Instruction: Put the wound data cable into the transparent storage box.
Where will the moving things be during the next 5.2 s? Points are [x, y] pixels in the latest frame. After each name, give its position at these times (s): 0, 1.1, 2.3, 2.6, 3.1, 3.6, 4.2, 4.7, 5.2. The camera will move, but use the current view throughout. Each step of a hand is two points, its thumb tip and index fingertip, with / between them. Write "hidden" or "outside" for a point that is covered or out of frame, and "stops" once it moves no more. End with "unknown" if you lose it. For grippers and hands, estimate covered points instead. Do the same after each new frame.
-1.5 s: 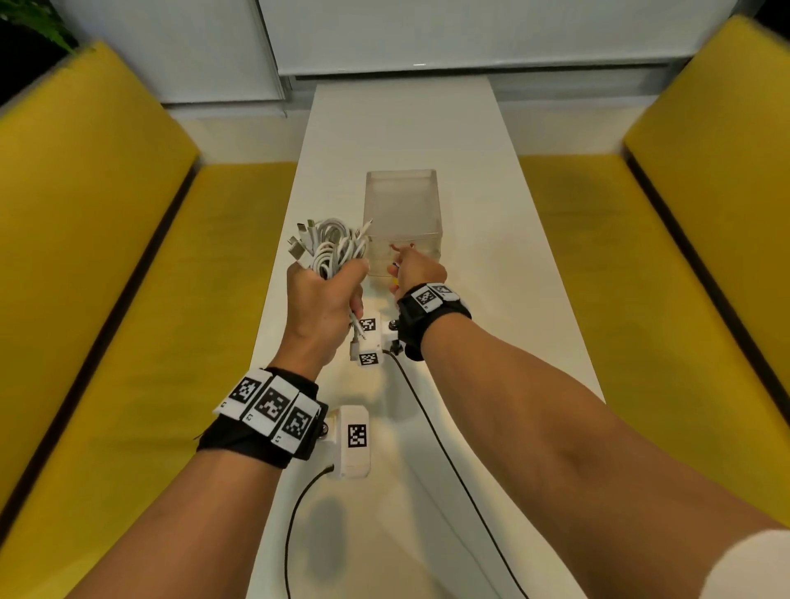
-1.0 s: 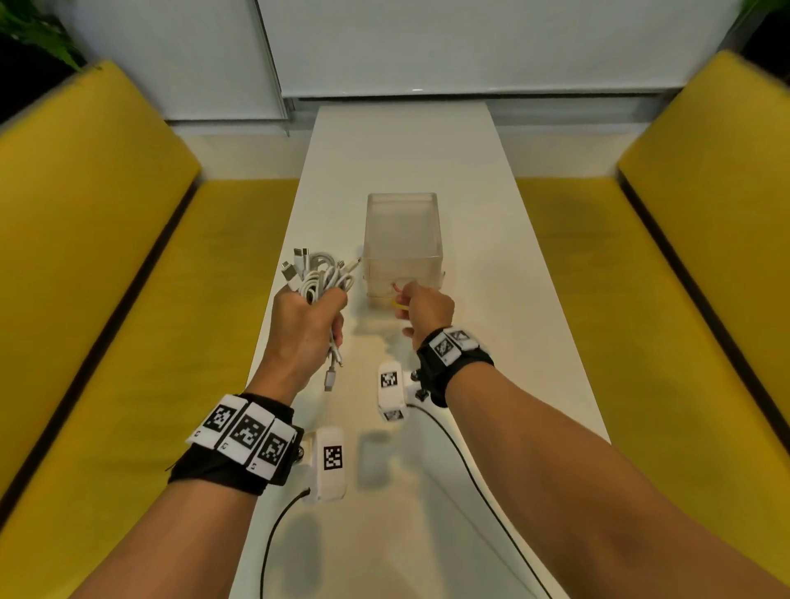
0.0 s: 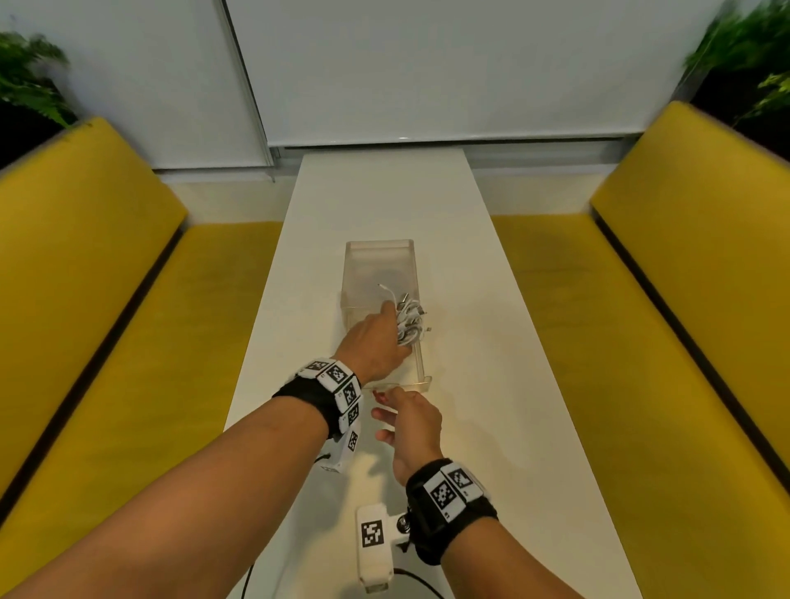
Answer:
bundle of white data cables: [405, 320] [406, 330] [408, 324] [405, 332] [410, 340] [410, 344] [408, 348] [406, 345] [406, 339]
left hand: [412, 343]/[396, 317] [417, 344]/[384, 324] [413, 345]/[391, 313] [388, 344]/[393, 320] [388, 354]/[403, 302] [399, 347]/[399, 327] [388, 353]/[408, 316] [395, 344]/[408, 331] [425, 323]/[398, 341]

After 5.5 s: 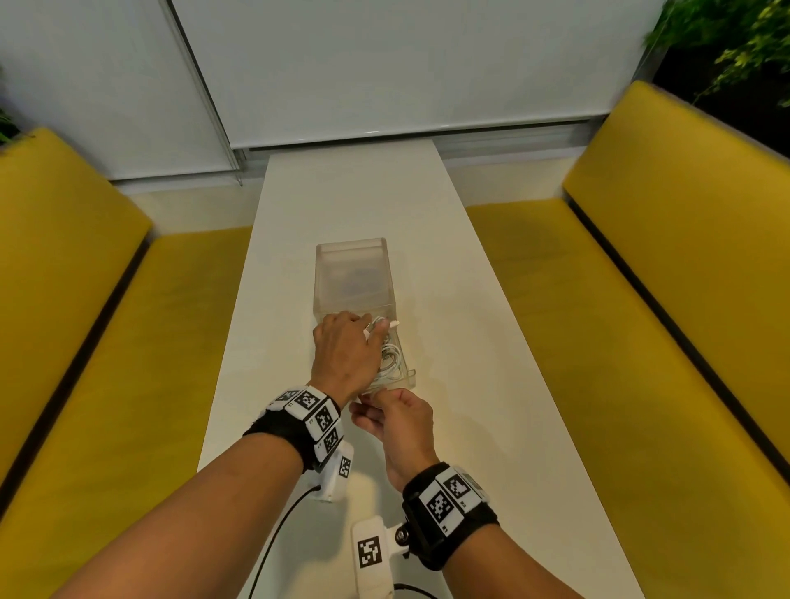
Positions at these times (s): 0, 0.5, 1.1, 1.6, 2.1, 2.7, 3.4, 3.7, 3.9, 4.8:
transparent storage box drawer: [380, 358] [378, 359] [380, 359] [377, 358] [375, 358] [378, 360] [374, 352] [378, 347] stops
left hand: [384, 317]/[375, 331] [371, 339]/[373, 320] [360, 340]/[367, 335] [384, 351]/[373, 339] [376, 344]/[371, 330] [371, 340]/[367, 333] [388, 340]/[366, 324] [371, 330]/[372, 336] [367, 329]/[369, 324] [364, 336]/[367, 312]
right hand: [370, 400]/[367, 398] [373, 401]/[368, 398] [372, 404]/[371, 400] [374, 400]/[366, 395] [373, 402]/[365, 398] [371, 403]/[366, 394] [362, 397]/[357, 394] [369, 388]/[366, 382] [369, 389]/[364, 381] [366, 381]/[364, 379]

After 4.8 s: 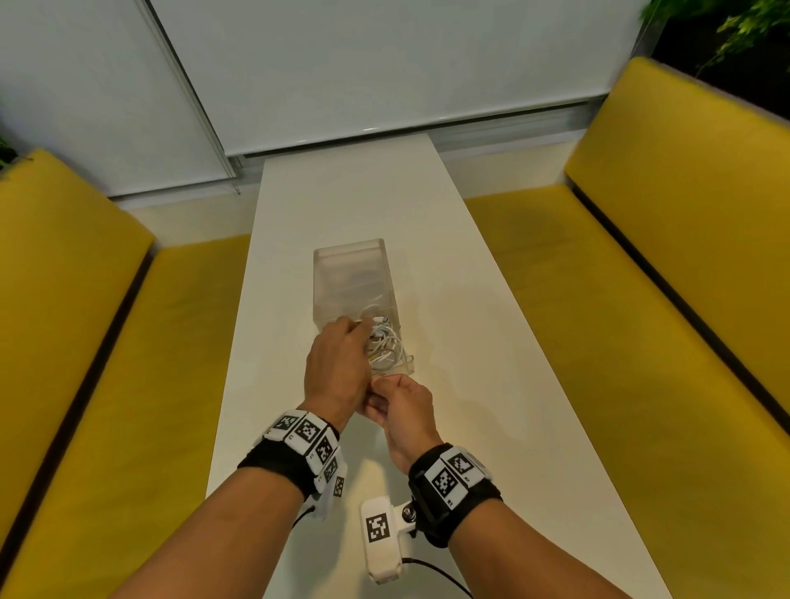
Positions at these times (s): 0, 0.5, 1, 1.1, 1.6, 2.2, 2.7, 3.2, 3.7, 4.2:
bundle of white data cables: [381, 342] [381, 340] [379, 337] [378, 336] [378, 332] [372, 328] [375, 326] [376, 327] [368, 327] [368, 327]
transparent storage box drawer: [375, 348] [374, 346] [372, 343] [371, 343] [371, 336] [366, 334] stops
left hand: [366, 341]/[368, 316] [354, 335]/[363, 338] [378, 354]/[365, 358] [374, 353]/[365, 354] [365, 339]/[363, 348] [356, 333]/[357, 327] [365, 347]/[363, 365] [374, 343]/[370, 338] [354, 363]/[367, 351] [368, 366]/[371, 358]
right hand: [370, 386]/[369, 385] [368, 385]/[366, 383] [367, 383]/[362, 376] [368, 382]/[362, 377] [368, 370]/[366, 370] [367, 365]/[364, 364] [369, 368]/[362, 367] [373, 366]/[361, 367] [365, 364]/[363, 365] [366, 365]/[361, 366]

